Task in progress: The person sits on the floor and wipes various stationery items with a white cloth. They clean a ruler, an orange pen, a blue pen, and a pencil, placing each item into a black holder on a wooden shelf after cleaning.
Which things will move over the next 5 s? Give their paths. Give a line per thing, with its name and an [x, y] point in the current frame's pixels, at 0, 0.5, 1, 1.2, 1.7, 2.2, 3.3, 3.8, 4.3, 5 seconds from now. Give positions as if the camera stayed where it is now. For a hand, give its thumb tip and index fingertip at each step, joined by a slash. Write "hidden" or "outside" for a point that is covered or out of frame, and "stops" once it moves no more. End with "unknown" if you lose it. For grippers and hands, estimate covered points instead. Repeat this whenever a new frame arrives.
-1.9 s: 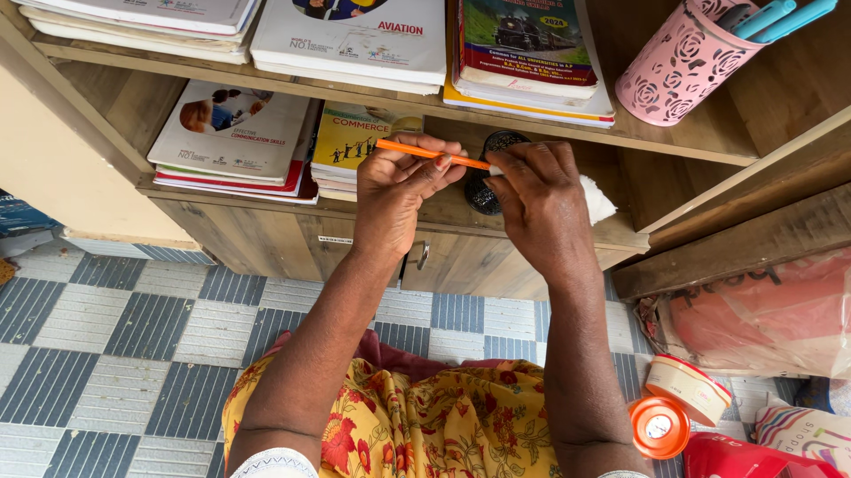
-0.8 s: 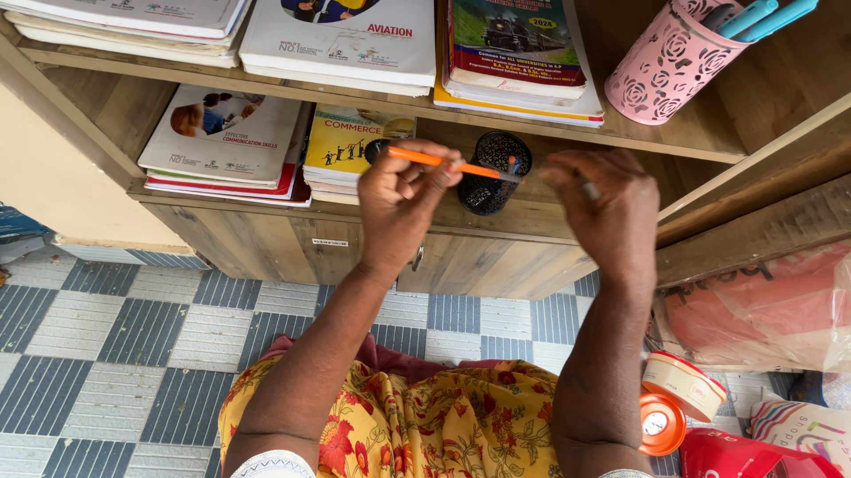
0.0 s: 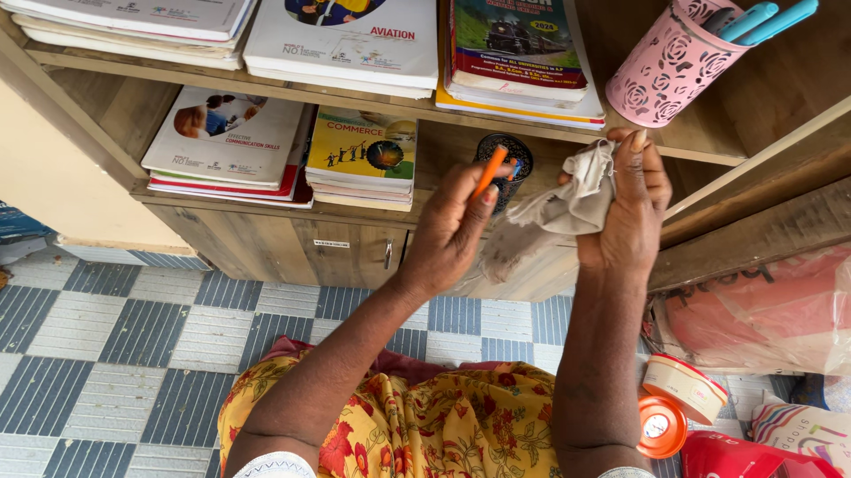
orange pen: [487, 177] [466, 188] [428, 171] [434, 171] [474, 202] [446, 189] [453, 146] [446, 179] [426, 187] [405, 183]
white cloth: [565, 203] [510, 160] [544, 141] [548, 147] [532, 214] [492, 241] [470, 180] [474, 204] [461, 217] [476, 214]
left hand: [490, 192]/[506, 171] [499, 197]/[500, 196] [457, 173]/[460, 176] [462, 172]/[463, 182] [510, 221]/[505, 208] [484, 210]/[481, 199] [451, 179]/[455, 136] [431, 161]/[440, 134] [454, 176]/[420, 194] [365, 133]/[344, 168]
right hand: [639, 137]/[611, 137] [559, 162]/[521, 132] [587, 145]/[567, 122] [606, 147]/[583, 119] [573, 146]/[550, 142] [482, 272]/[509, 156] [462, 204]/[476, 151] [456, 197]/[454, 172] [451, 219]/[459, 181] [456, 224]/[463, 183]

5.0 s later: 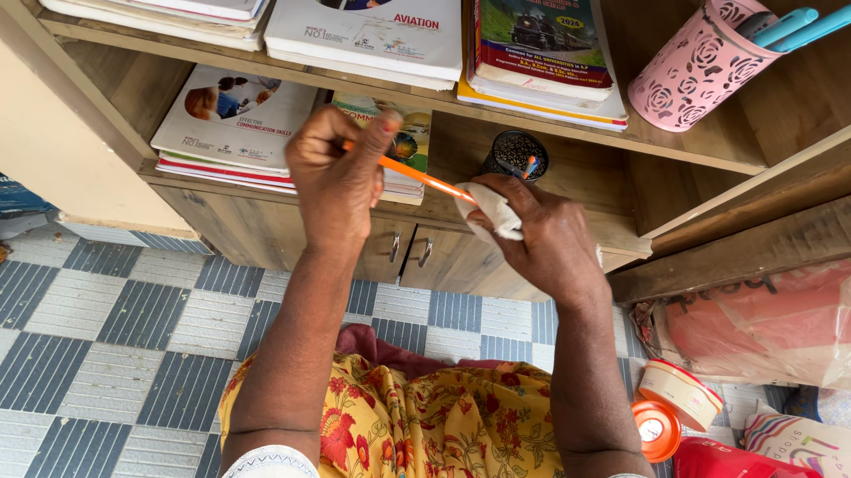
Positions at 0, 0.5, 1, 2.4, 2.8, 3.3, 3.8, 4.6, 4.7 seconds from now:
orange pen: [423, 178] [467, 187] [474, 184] [585, 209] [618, 198] [596, 140] [469, 176] [443, 174] [440, 175]
white cloth: [492, 212] [489, 210] [498, 211] [669, 167] [660, 163] [566, 163] [480, 198] [497, 204] [489, 205]
left hand: [387, 124]/[362, 159] [472, 168]/[453, 174] [449, 166]/[450, 154] [526, 234]/[530, 223] [544, 244]/[540, 236] [525, 217]/[521, 206] [451, 153]/[452, 106] [407, 132]/[385, 132] [407, 134]/[378, 141]
right hand: [471, 221]/[481, 180] [473, 221]/[482, 175] [478, 213]/[487, 175] [722, 172]/[699, 158] [694, 172]/[671, 157] [567, 162]/[558, 149] [486, 213]/[480, 182] [485, 216]/[480, 175] [480, 215]/[475, 173]

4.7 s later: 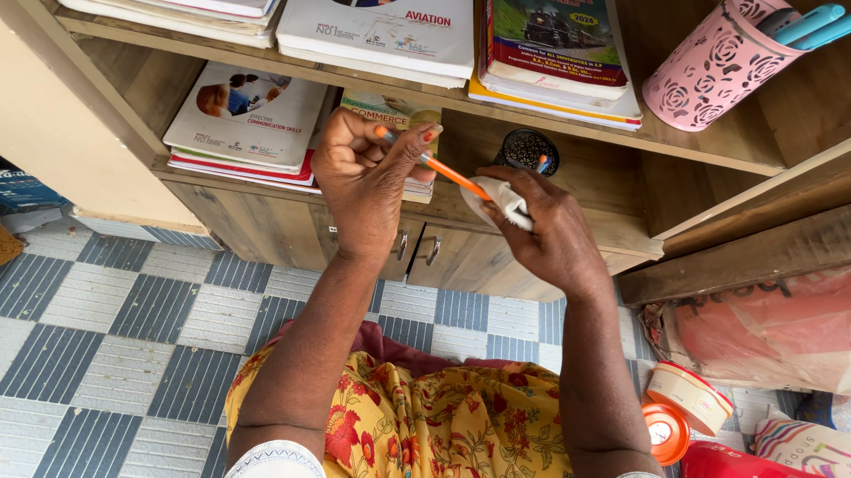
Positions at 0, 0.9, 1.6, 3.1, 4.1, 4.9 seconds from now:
orange pen: [449, 173] [391, 166] [438, 179] [502, 152] [543, 162] [571, 135]
white cloth: [499, 203] [456, 203] [471, 204] [525, 194] [608, 167] [550, 163]
left hand: [417, 131]/[389, 137] [343, 101]/[334, 140] [435, 132]/[414, 159] [487, 174]/[478, 146] [460, 159]/[465, 155] [529, 214]/[521, 213]
right hand: [489, 213]/[484, 171] [475, 229]/[429, 207] [481, 233]/[455, 200] [510, 182]/[512, 165] [612, 154]/[604, 149] [557, 157]/[557, 137]

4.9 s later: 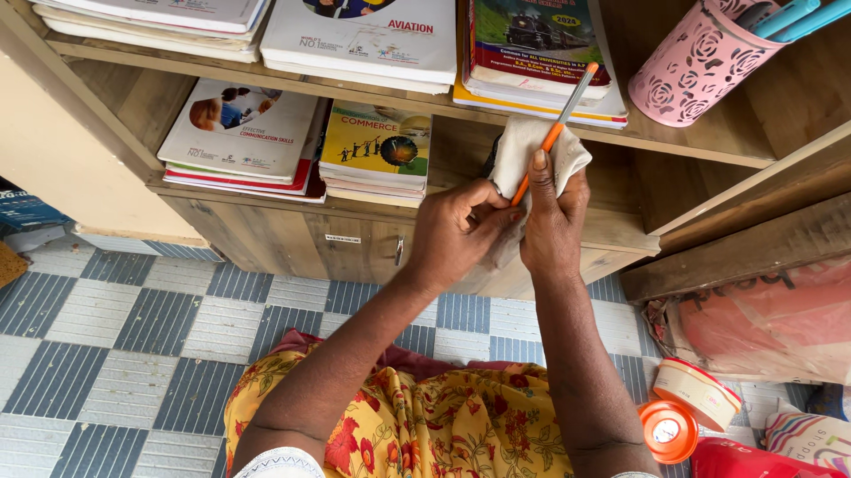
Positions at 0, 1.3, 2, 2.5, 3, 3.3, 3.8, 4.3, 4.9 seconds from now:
orange pen: [553, 134] [449, 170] [444, 164] [424, 150] [542, 169] [568, 175] [605, 167] [656, 153] [605, 162]
white cloth: [535, 162] [475, 214] [470, 203] [499, 198] [612, 159] [607, 161] [653, 171] [692, 168] [587, 164]
left hand: [515, 213]/[507, 213] [437, 145]/[422, 111] [454, 154]/[436, 158] [376, 125]/[367, 102] [468, 186]/[469, 183] [498, 219]/[492, 210] [493, 197]/[492, 188] [506, 186]/[505, 145] [521, 182]/[521, 166]
right hand: [541, 156]/[541, 136] [466, 208]/[463, 185] [467, 209]/[461, 162] [486, 191]/[479, 170] [619, 147]/[630, 134] [635, 146]/[612, 146] [669, 148]/[706, 130] [684, 153]/[724, 147] [559, 169]/[580, 144]

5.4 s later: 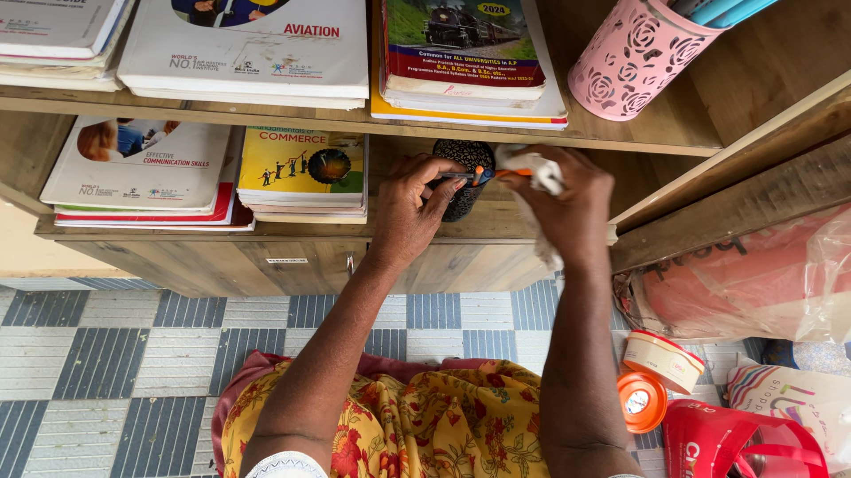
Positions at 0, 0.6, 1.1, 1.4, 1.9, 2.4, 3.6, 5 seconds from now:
orange pen: [516, 171] [491, 174] stops
white cloth: [535, 175] [561, 188] [481, 195] [435, 221] [369, 257] [364, 257] [369, 201] [352, 237]
clear plastic ruler: [453, 175] [442, 172] [397, 201] [331, 201] [309, 211] [318, 201] [269, 222] [317, 203]
clear plastic ruler: [453, 175] [439, 174] [353, 231] [220, 244] [250, 240] [290, 215] [264, 181] [264, 181]
left hand: [462, 181]/[463, 170] [446, 177]/[451, 162] [408, 205]/[404, 185] [335, 202]/[321, 182] [309, 167]/[294, 162] [320, 190]/[320, 196] [272, 177]/[277, 169] [275, 185]/[355, 203]
right hand: [500, 179]/[514, 154] [535, 188]/[557, 157] [435, 216]/[462, 152] [383, 243]/[406, 191] [314, 267]/[333, 255] [318, 239]/[327, 229] [342, 156]/[352, 168] [347, 260]/[320, 225]

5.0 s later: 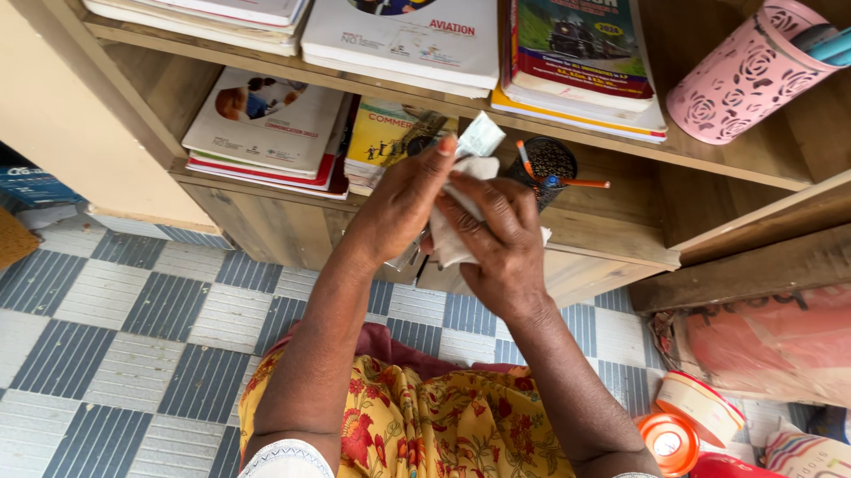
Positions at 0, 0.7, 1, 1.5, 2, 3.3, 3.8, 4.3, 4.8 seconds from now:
white cloth: [460, 212] [472, 220] [527, 185] [458, 213] [557, 186] [507, 201] [537, 192] [445, 238] [507, 197]
clear plastic ruler: [452, 173] [475, 173] [476, 201] [457, 165] [476, 198] [483, 193] [487, 203] [458, 168] [479, 193]
left hand: [439, 147]/[472, 182] [456, 153]/[486, 186] [466, 164]/[483, 207] [426, 147]/[465, 182] [498, 209]/[479, 161] [459, 183]/[502, 181] [460, 188]/[486, 218] [429, 156]/[476, 159] [464, 176]/[495, 182]
right hand: [446, 234]/[439, 196] [449, 241]/[453, 204] [504, 188]/[512, 165] [429, 235]/[438, 196] [567, 165]/[585, 136] [482, 196]/[501, 165] [511, 181]/[531, 154] [418, 242]/[432, 202] [478, 192]/[505, 163]

